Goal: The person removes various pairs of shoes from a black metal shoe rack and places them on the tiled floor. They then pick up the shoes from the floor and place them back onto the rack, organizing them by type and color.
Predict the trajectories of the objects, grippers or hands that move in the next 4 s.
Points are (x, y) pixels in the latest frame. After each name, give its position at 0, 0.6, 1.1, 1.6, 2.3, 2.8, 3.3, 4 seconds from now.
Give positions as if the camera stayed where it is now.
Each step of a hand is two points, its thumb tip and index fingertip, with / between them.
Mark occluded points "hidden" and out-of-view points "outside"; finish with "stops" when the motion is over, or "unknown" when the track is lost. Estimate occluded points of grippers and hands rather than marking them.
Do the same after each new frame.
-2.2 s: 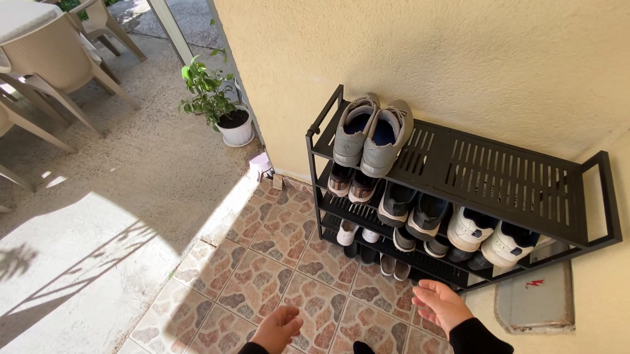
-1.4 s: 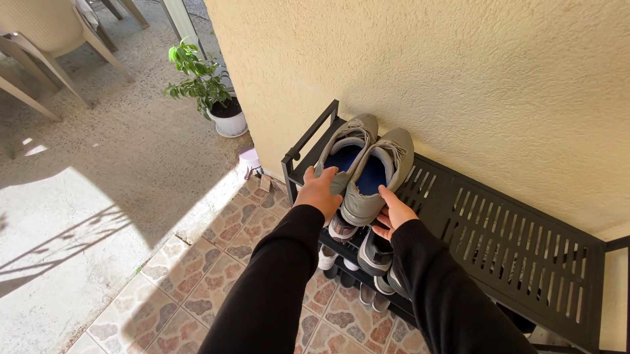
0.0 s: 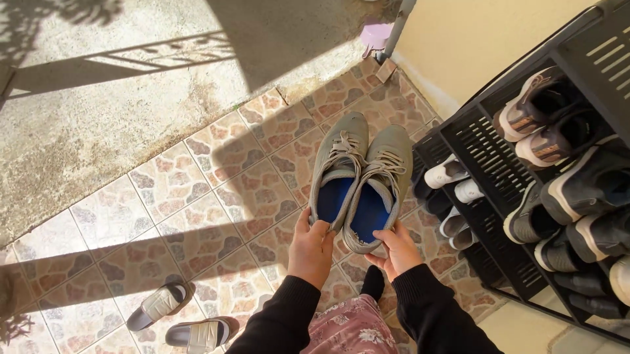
gray sneaker with blue insole: (339, 169) (304, 207) (306, 206) (308, 201) (318, 204) stops
gray sneaker with blue insole: (381, 187) (331, 209) (328, 203) (330, 202) (336, 208) stops
left hand: (332, 235)/(329, 227) (311, 246)/(307, 243) (313, 236)/(310, 233) (318, 240)/(316, 237) (317, 262)/(312, 247) (308, 295)/(307, 273) (355, 277)/(356, 253) (540, 279)/(521, 252)
right hand: (378, 233)/(382, 213) (341, 242)/(341, 230) (338, 232)/(338, 224) (340, 238)/(340, 229) (368, 273)/(377, 266) unknown

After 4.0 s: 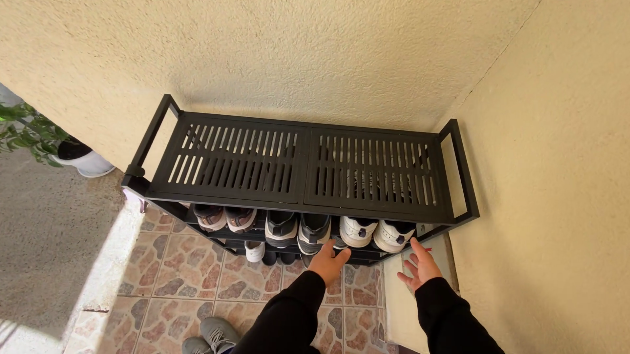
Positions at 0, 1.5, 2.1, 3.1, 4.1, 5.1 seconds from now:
white sneaker with navy lining: (358, 230) (354, 252) outside outside outside outside
white sneaker with navy lining: (394, 235) (401, 263) outside outside outside outside
left hand: (349, 254)/(333, 240) (370, 305)/(361, 289) outside outside outside outside
right hand: (413, 242)/(417, 245) (397, 308)/(411, 300) outside outside outside unknown

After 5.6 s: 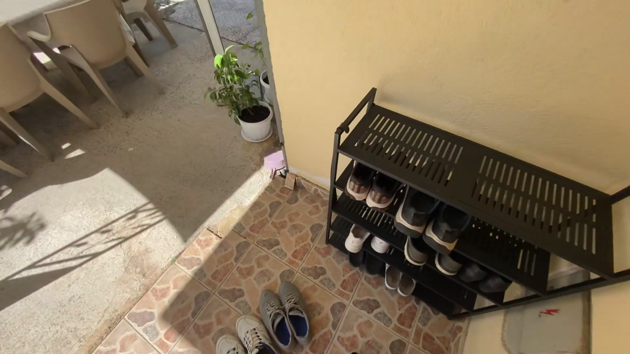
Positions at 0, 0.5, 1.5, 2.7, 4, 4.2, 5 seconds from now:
black leather sneaker with white sole: (415, 211) (415, 211) (415, 222) (394, 262) (284, 306) (288, 292) (301, 278)
black leather sneaker with white sole: (446, 227) (446, 227) (448, 229) (441, 271) (266, 268) (271, 256) (286, 246)

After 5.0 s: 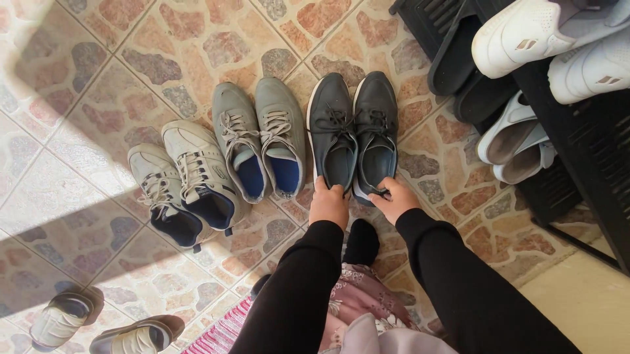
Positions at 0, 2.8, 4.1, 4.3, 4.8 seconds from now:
black leather sneaker with white sole: (333, 133) (348, 134) stops
black leather sneaker with white sole: (375, 136) (389, 146) stops
right hand: (371, 196)/(381, 189) (558, 334)/(566, 292) outside outside outside

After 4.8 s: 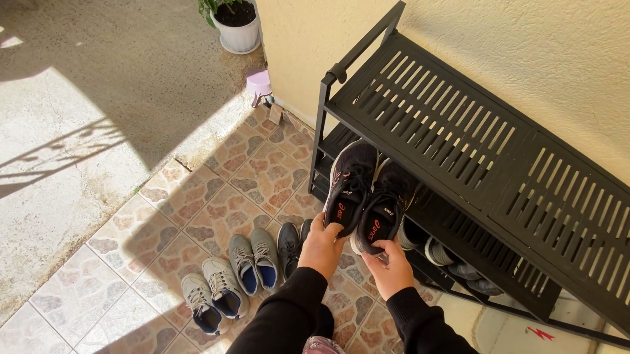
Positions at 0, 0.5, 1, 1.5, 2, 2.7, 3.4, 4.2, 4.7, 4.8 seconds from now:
black running shoe with orange logo: (349, 187) (229, 286) outside outside (148, 345) (156, 331) (160, 335) stops
black running shoe with orange logo: (386, 206) (231, 316) outside outside (159, 328) (167, 316) (177, 320) stops
left hand: (343, 243)/(339, 229) (259, 338)/(252, 327) outside outside outside (194, 346)/(189, 340) outside outside outside/(264, 340) outside/(278, 339)
right hand: (364, 255)/(371, 248) (288, 336)/(298, 321) outside outside (198, 346)/(203, 338) (195, 337)/(196, 329) outside/(314, 344) outside outside outside

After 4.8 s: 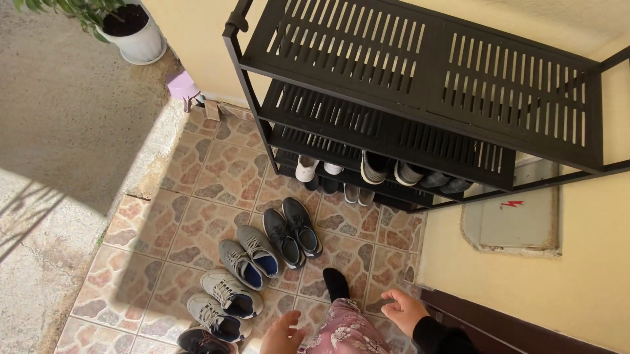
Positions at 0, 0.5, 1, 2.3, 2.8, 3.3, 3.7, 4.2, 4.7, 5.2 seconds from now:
dark gray knit slip-on sneaker: (374, 167) (374, 167) (374, 167) (332, 202) (249, 315) (229, 342) (233, 307) (224, 269) stops
dark gray knit slip-on sneaker: (408, 173) (408, 173) (408, 173) (362, 202) (281, 295) (249, 317) (249, 289) (239, 253) (243, 250) (244, 250)
left hand: (302, 333)/(297, 314) (346, 270)/(343, 255) (372, 204)/(372, 182) (342, 259)/(337, 249) (297, 353)/(286, 347) outside (277, 329)/(269, 325) (261, 289)/(254, 289) (266, 293)/(253, 284) (265, 338)/(255, 327)
right hand: (384, 310)/(385, 299) (399, 241)/(408, 227) (404, 201)/(422, 180) (367, 257)/(372, 251) (323, 337)/(324, 326) (296, 343)/(298, 332) (289, 312)/(290, 304) (272, 277)/(272, 270) (276, 280)/(271, 266) (319, 312)/(313, 293)

